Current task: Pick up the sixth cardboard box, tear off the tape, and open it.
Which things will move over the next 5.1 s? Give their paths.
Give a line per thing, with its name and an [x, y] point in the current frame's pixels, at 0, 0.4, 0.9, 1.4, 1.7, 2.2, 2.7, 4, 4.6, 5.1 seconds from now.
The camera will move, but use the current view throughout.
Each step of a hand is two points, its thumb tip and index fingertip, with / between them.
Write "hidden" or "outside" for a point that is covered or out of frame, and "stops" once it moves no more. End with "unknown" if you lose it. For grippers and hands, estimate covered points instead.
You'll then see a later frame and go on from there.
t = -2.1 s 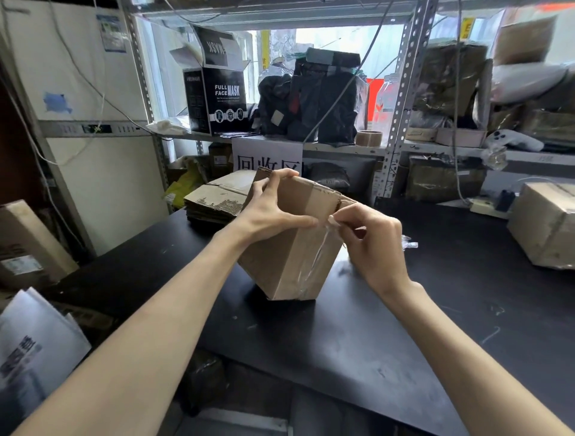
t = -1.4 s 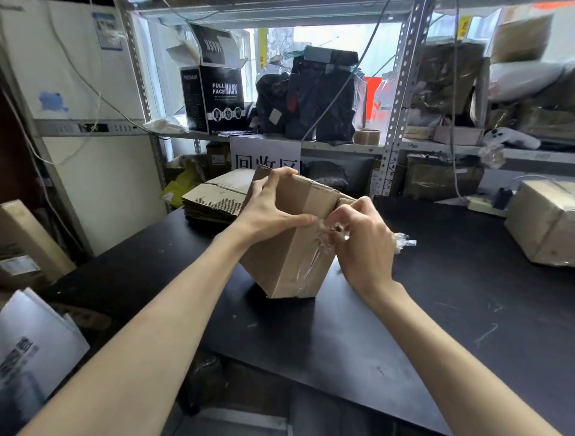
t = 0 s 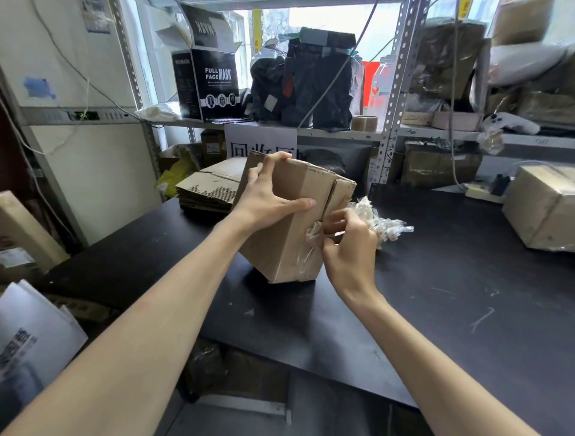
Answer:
small brown cardboard box: [289, 220] [288, 218] [281, 211] [283, 213] [278, 206] [274, 214] [267, 213] [272, 216] stops
strip of clear packing tape: [314, 234] [312, 241] [308, 232] [299, 237] [303, 230] [316, 209] [305, 210] [308, 220] [314, 221] [311, 225]
left hand: [312, 198]/[289, 153] [311, 223]/[281, 149] [288, 204]/[243, 148] [298, 216]/[251, 158] [291, 205]/[251, 157] [293, 252]/[294, 175] [279, 247]/[292, 191] [293, 248]/[307, 194] [294, 241]/[302, 189] [307, 245]/[314, 193]
right hand: [325, 239]/[323, 226] [314, 241]/[315, 241] [321, 239]/[316, 235] [305, 241]/[310, 235] [311, 232]/[306, 225] [322, 205]/[319, 199] [296, 225]/[303, 204] [297, 220]/[306, 219] [301, 220]/[318, 210] [306, 219]/[308, 220]

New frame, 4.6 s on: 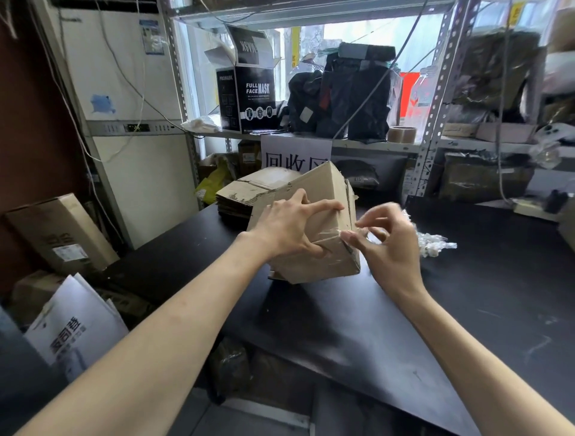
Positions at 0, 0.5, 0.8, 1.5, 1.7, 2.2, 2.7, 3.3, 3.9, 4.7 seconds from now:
small brown cardboard box: [307, 227] [307, 228] [303, 225] [300, 223] [297, 223] [295, 226] [298, 228] [290, 229] [283, 232] [292, 228]
strip of clear packing tape: [354, 234] [350, 237] [345, 238] [352, 221] [345, 228] [346, 247] [352, 240] [338, 228] [351, 237] [336, 230]
left hand: [332, 253]/[342, 202] [345, 257]/[353, 205] [338, 245]/[337, 197] [314, 256]/[325, 196] [314, 257]/[325, 198] [313, 250]/[323, 193] [308, 249]/[317, 194] [316, 237]/[300, 199] [302, 233]/[287, 201] [316, 230]/[286, 193]
right hand: [341, 232]/[359, 223] [345, 231]/[347, 232] [354, 237]/[353, 239] [355, 230]/[359, 217] [340, 247]/[336, 207] [362, 260]/[352, 257] [362, 253]/[354, 253] [349, 230]/[376, 226] [363, 248]/[369, 250] [343, 219]/[338, 219]

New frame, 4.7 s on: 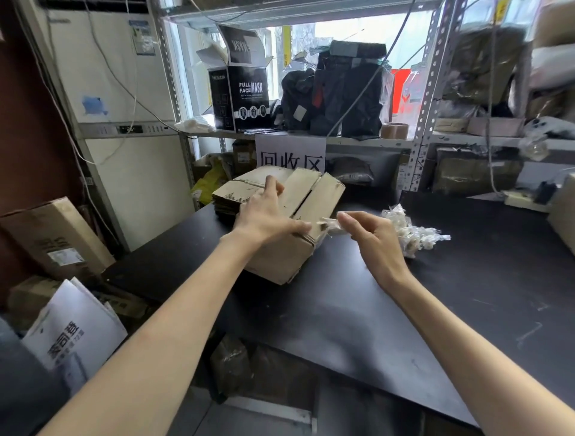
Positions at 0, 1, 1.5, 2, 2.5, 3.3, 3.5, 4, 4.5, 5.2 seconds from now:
small brown cardboard box: [289, 225] [291, 228] [287, 228] [298, 231] [313, 230] [316, 229] [316, 226] [327, 226] [323, 200] [331, 193]
strip of clear packing tape: [332, 226] [365, 246] [327, 231] [355, 207] [399, 222] hidden hidden hidden hidden hidden
crumpled wad of tape: [411, 232] [411, 232] [411, 232] [411, 232] [391, 232] [404, 238] stops
left hand: [313, 225]/[283, 190] [306, 213]/[293, 185] [299, 210]/[287, 188] [310, 209]/[296, 189] [325, 208]/[310, 190] [328, 209]/[312, 192] [330, 215]/[313, 193] [316, 214]/[304, 194] [290, 191]/[294, 172] [296, 208]/[265, 164]
right hand: [339, 214]/[334, 214] [372, 247]/[377, 245] [342, 222]/[332, 233] [345, 219]/[351, 210] [416, 231]/[410, 224] [404, 193]/[391, 182] [393, 208]/[379, 197] [325, 199]/[364, 200] [350, 195]/[386, 167] [380, 191]/[383, 147]

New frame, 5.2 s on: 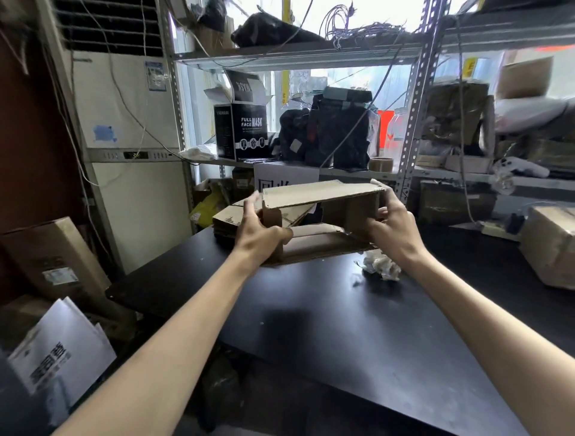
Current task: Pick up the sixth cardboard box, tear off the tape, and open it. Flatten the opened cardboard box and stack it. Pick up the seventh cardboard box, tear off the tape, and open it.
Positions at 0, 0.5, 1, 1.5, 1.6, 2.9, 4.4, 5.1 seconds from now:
small brown cardboard box: [322, 220] [323, 221] [323, 206] [326, 222] [329, 221] [283, 230] [246, 215] [246, 215]
taped brown cardboard box: [549, 245] [549, 245] [549, 245] [549, 245] [549, 245] [549, 245] [549, 245] [555, 225]
left hand: [291, 233]/[265, 194] [270, 220]/[278, 216] [265, 194]/[266, 200] [279, 219]/[279, 188] [290, 226]/[290, 196] [236, 217]/[234, 211] [462, 234]/[464, 223] [536, 248]/[524, 234]
right hand: [363, 220]/[366, 183] [370, 205]/[375, 187] [378, 184]/[363, 201] [369, 204]/[365, 216] [382, 202]/[366, 208] [295, 213]/[316, 199] [491, 230]/[508, 222] [537, 232]/outside

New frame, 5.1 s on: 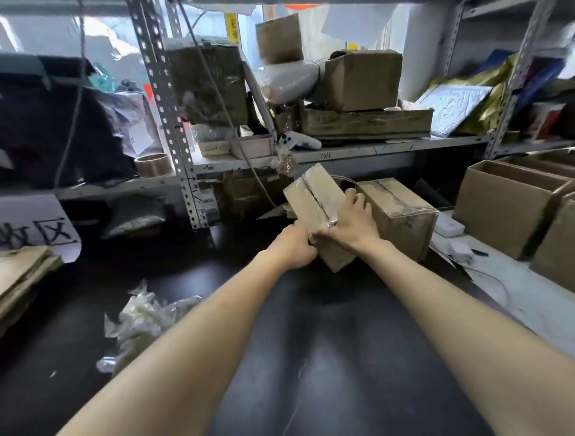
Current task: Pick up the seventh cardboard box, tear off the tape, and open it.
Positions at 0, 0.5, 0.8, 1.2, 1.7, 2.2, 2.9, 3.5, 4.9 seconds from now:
taped brown cardboard box: [323, 214] [288, 228] [148, 239] outside outside outside outside outside outside
left hand: [312, 249]/[303, 230] [263, 242]/[253, 241] [106, 263]/[90, 232] outside outside outside outside outside outside
right hand: [309, 230]/[349, 195] [275, 254]/[318, 219] [131, 309]/[162, 251] outside outside outside outside outside outside

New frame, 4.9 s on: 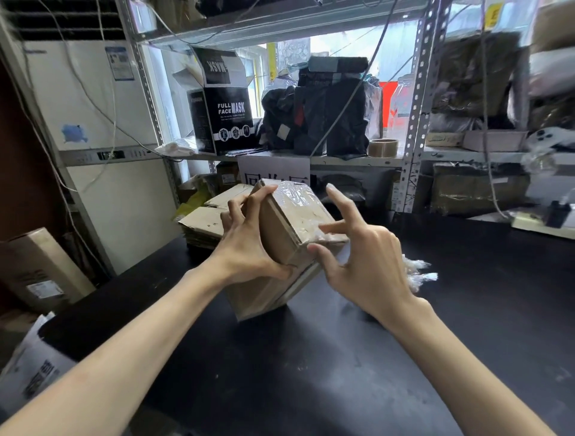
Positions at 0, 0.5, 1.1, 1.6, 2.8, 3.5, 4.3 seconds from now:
taped brown cardboard box: [283, 247] [278, 249] [285, 248] [280, 247] [290, 248] [307, 246] [291, 248]
strip of clear packing tape: [322, 237] [325, 240] [341, 250] [330, 250] [335, 247] [360, 267] [349, 243]
left hand: [292, 270]/[276, 186] [308, 272]/[290, 187] [323, 277]/[301, 187] [317, 271]/[293, 185] [308, 273]/[290, 187] [330, 286]/[320, 193] [319, 262]/[292, 185]
right hand: [314, 244]/[325, 187] [298, 239]/[321, 233] [322, 239]/[342, 248] [329, 253]/[343, 222] [353, 233]/[343, 234] [369, 251]/[375, 249] [389, 253]/[376, 243]

